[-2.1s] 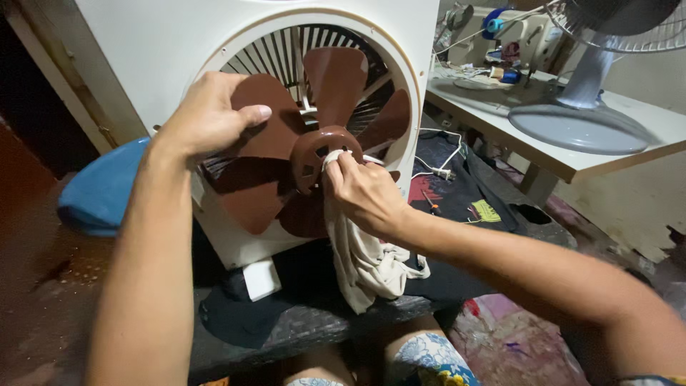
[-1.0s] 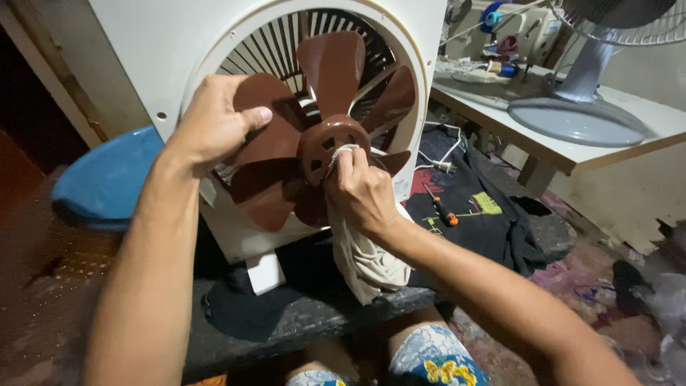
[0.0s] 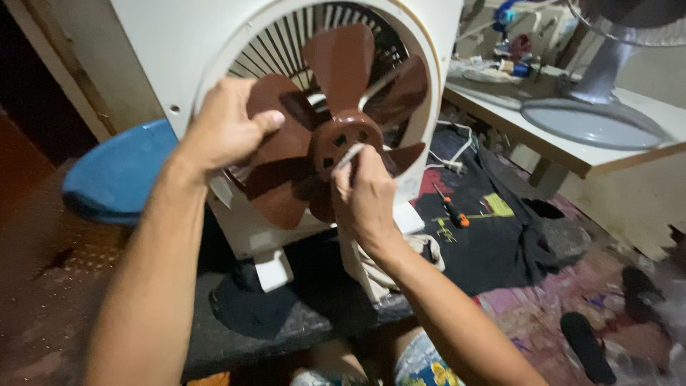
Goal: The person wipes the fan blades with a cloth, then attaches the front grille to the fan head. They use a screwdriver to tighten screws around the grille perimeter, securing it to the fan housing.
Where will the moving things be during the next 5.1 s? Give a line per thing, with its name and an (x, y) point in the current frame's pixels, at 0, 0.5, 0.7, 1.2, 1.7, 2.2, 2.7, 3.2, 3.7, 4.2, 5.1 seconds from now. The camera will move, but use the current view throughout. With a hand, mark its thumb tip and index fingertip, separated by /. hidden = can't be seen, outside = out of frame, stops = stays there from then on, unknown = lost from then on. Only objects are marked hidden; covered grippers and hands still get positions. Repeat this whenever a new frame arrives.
beige cloth: (375, 268) (387, 237) (386, 246) (386, 263) (387, 264) (380, 263) (377, 259) (485, 137) (501, 134) (484, 184) (484, 184)
white box fan with brown blades: (324, 109) (316, 110) (316, 110) (316, 110) (316, 110) (316, 110) (316, 110) (316, 110) (316, 110) (297, 124) (332, 101)
left hand: (280, 122)/(279, 117) (276, 144)/(263, 116) (279, 142)/(264, 107) (202, 136)/(162, 98) (224, 136)/(176, 109) (336, 174)/(337, 165) (347, 163)/(336, 155) (236, 197)/(177, 179) (219, 199)/(163, 180) (177, 196)/(176, 205) (230, 165)/(229, 169)
right hand: (347, 161)/(354, 158) (426, 186)/(423, 177) (419, 173)/(430, 160) (399, 205)/(394, 192) (401, 211)/(390, 204) (387, 216)/(375, 217) (383, 267)/(373, 248) (512, 102)/(516, 96) (531, 106)/(535, 99) (466, 120)/(458, 118) (457, 87)/(432, 90)

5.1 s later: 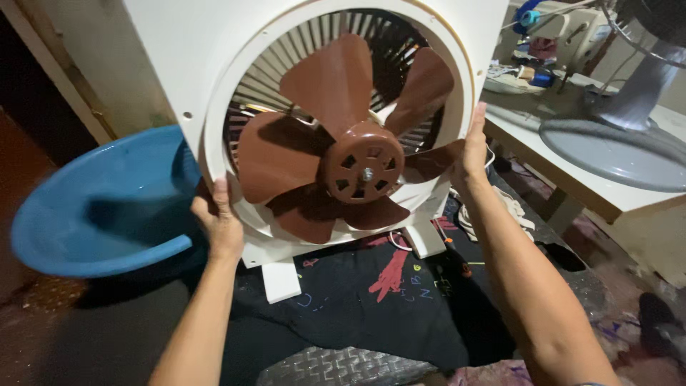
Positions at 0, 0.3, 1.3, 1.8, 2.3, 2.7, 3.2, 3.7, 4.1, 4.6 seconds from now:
white box fan with brown blades: (338, 123) (345, 119) (340, 134) (344, 131) (369, 124) (369, 124) (369, 124) (369, 124) (369, 124) (353, 120)
round brown fan grille: hidden (196, 131) (153, 84) outside outside (221, 163) (365, 155) (376, 158) (368, 156) (368, 151)
left hand: (221, 187)/(221, 188) (218, 183)/(242, 168) (118, 105)/(139, 92) outside (25, 202)/(53, 171) (89, 216)/(106, 188) (195, 171)/(223, 159) (291, 191)/(230, 143) (279, 196)/(221, 158) (278, 210)/(188, 151)
right hand: (486, 107)/(454, 107) (494, 101)/(464, 101) (446, 129)/(452, 121) (457, 127)/(457, 122) (503, 136)/(502, 131) (503, 152)/(496, 139) (507, 163)/(493, 138) (497, 159)/(480, 138) (496, 155)/(482, 130) (500, 132)/(489, 109)

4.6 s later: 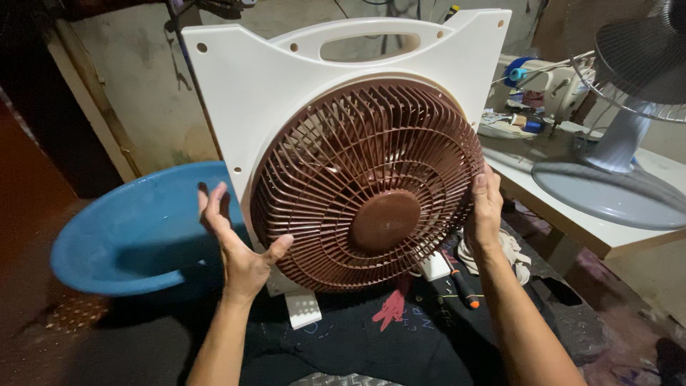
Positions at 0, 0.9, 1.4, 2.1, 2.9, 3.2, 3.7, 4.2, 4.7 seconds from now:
beige cloth: (508, 255) (508, 255) (508, 255) (508, 255) (508, 255) (508, 255) (506, 243) (502, 247) (389, 329)
left hand: (293, 239)/(220, 189) (296, 237)/(223, 180) (296, 241)/(221, 187) (304, 228)/(222, 186) stops
right hand: (483, 174)/(474, 155) (481, 174)/(475, 156) (480, 173)/(475, 156) (472, 165)/(477, 149) (473, 167)/(474, 151) (493, 195)/(493, 183) (528, 214)/(531, 212) (534, 205)/(529, 201) (430, 291)/(420, 277)

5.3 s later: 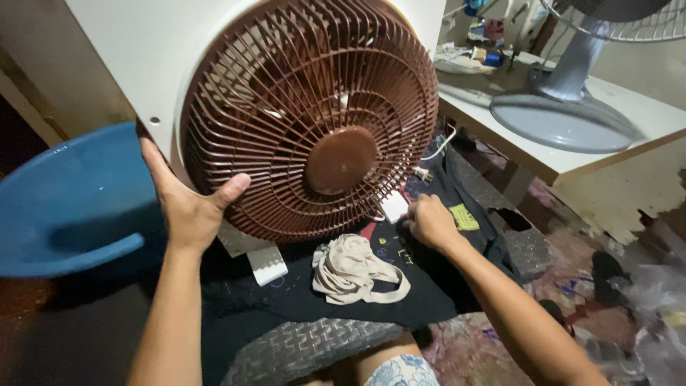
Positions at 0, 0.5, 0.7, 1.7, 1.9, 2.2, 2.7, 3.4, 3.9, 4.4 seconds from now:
white box fan with brown blades: (300, 109) (294, 104) (294, 101) (289, 112) (287, 112) (282, 116) (281, 113) (279, 114) (283, 110) (289, 110)
round brown fan grille: (316, 124) (312, 127) (314, 127) (311, 134) (309, 134) (304, 138) (303, 135) (301, 136) (305, 133) (309, 133)
small metal screw: hidden hidden (419, 169) (223, 15) hidden hidden hidden hidden hidden hidden
left hand: (247, 180)/(143, 137) (243, 182)/(134, 134) (242, 181)/(135, 137) (241, 187)/(139, 142) (241, 185)/(139, 142) (236, 192)/(132, 139) (239, 189)/(131, 138) (239, 186)/(132, 133) (243, 182)/(138, 136) (245, 184)/(140, 140)
right hand: (407, 225)/(411, 219) (416, 198)/(420, 190) (424, 170)/(423, 163) (217, 26)/(211, 31) (217, 25)/(214, 30) (219, 29)/(216, 33) (216, 25)/(213, 23) (215, 16)/(216, 14) (217, 24)/(227, 19) (231, 2)/(217, 2)

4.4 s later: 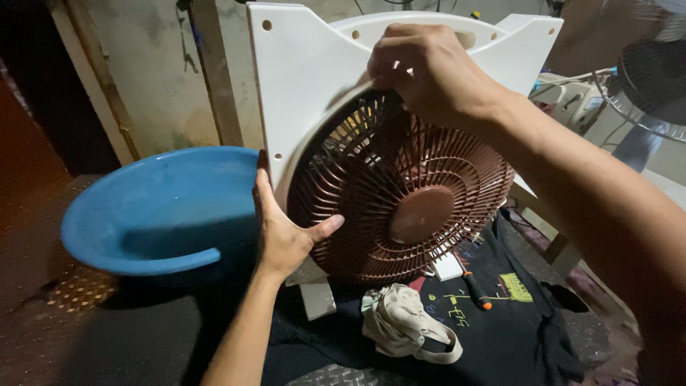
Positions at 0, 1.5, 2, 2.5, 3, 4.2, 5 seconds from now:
black and orange screwdriver: (475, 288) (570, 232) (444, 149) (409, 123) (406, 125) (397, 128) (391, 136)
left hand: (340, 220)/(258, 167) (336, 218)/(253, 165) (335, 211)/(255, 159) (338, 211)/(269, 157) (338, 210)/(269, 156) (332, 212)/(266, 159) (335, 210)/(282, 156)
right hand: (378, 77)/(370, 76) (579, 217)/(575, 203) (441, 153)/(425, 128) (410, 136)/(400, 113) (423, 137)/(397, 114) (415, 153)/(388, 115) (388, 148)/(396, 129)

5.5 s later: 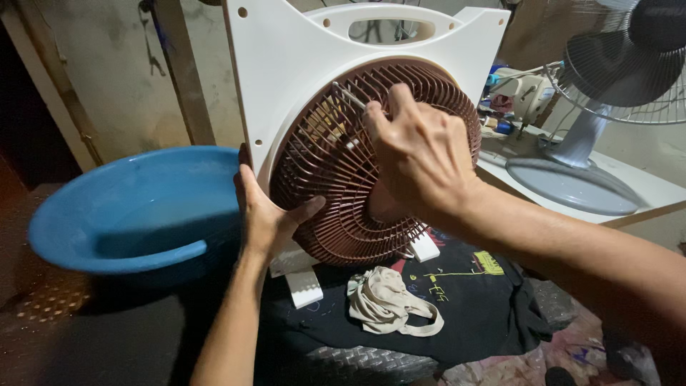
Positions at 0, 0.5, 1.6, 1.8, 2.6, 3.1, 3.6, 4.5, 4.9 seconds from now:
black and orange screwdriver: (373, 113) (372, 107) (377, 112) (383, 114) (380, 112) (373, 104) (375, 102) (378, 110) (380, 97)
right hand: (399, 144)/(381, 99) (399, 117)/(374, 87) (387, 115)/(379, 130) (383, 110)/(378, 132) (363, 126)/(387, 97) (390, 98)/(393, 116) (404, 96)/(396, 115) (364, 134)/(379, 102) (403, 96)/(411, 110)

